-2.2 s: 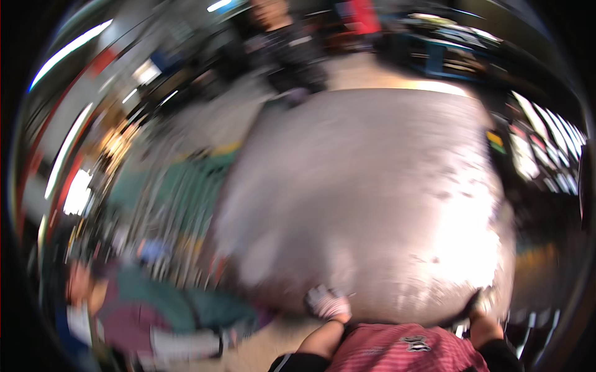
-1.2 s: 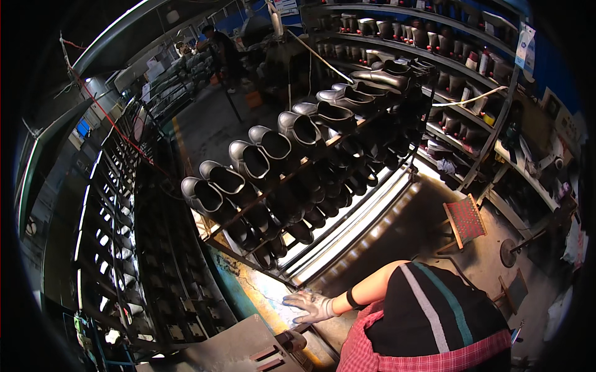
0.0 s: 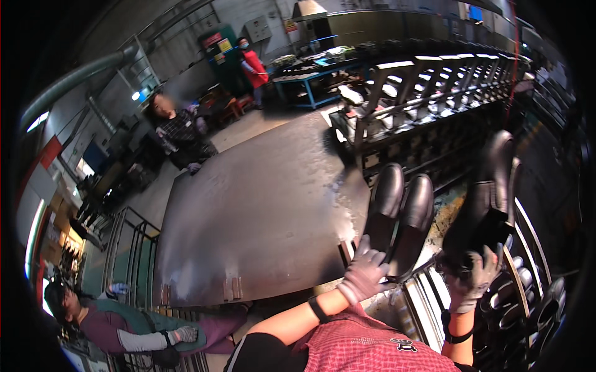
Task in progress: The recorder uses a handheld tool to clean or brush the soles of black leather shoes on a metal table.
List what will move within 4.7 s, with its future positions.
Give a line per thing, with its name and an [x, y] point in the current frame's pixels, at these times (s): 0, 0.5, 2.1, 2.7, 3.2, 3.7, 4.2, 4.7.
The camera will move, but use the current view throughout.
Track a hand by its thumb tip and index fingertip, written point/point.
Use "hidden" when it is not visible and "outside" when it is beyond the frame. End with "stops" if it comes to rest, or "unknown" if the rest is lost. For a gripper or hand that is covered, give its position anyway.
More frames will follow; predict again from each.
pair of black leather shoes: [399, 219] [252, 249] [251, 205] stops
pair of black leather shoes: [486, 206] [301, 233] [288, 198] stops
left hand: [391, 285]/[385, 271] [270, 287]/[262, 281] [250, 294]/[247, 290] [253, 293]/[249, 287] [252, 293]/[249, 288] [250, 297]/[246, 292] [252, 296]/[247, 290] [243, 296]/[233, 289]
right hand: [442, 265]/[469, 255] [303, 275]/[310, 260] [372, 239]/[387, 231] [376, 241]/[390, 234] [368, 237]/[381, 226] [364, 243]/[377, 234] [361, 244]/[375, 237] [358, 246]/[372, 239]

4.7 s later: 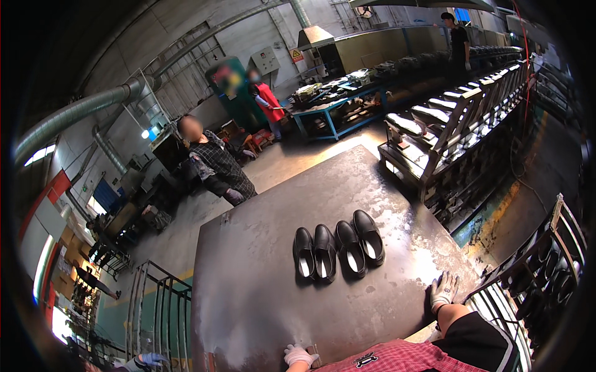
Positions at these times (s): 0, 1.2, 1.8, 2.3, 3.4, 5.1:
left hand: [314, 354]/[299, 347] [319, 363]/[308, 360] [319, 360]/[308, 360] [318, 360]/[305, 360] [319, 359]/[305, 361] [465, 303]/[464, 315]

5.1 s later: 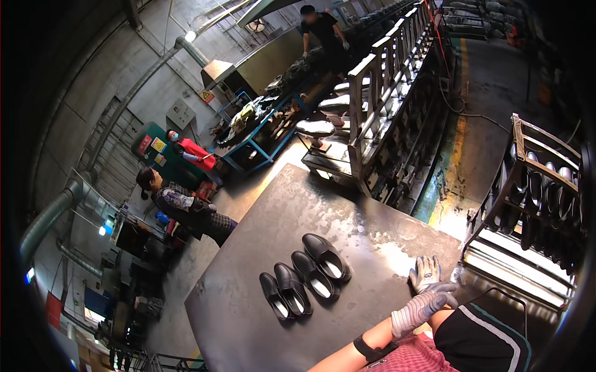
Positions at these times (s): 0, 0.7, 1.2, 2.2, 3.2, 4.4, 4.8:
left hand: [445, 298]/[452, 302] [447, 305]/[457, 300] [443, 296]/[450, 299] [402, 295]/[411, 297] outside outside outside

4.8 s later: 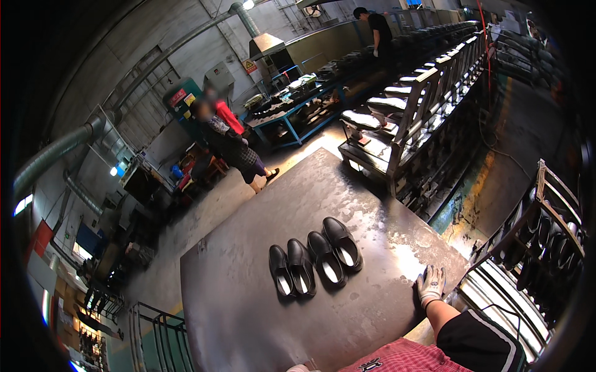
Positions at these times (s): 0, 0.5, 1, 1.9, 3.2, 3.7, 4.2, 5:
left hand: [320, 371]/outside [320, 371]/outside outside [296, 364]/[284, 362] [290, 364]/[281, 366] [296, 363]/[288, 364] [293, 363]/[286, 365] [301, 363]/[291, 364]
right hand: [420, 278]/[430, 266] [419, 278]/[430, 265] [415, 277]/[425, 266] [421, 275]/[429, 263] [419, 273]/[428, 263] [426, 272]/[435, 259] [424, 272]/[434, 257] [427, 266]/[434, 253]

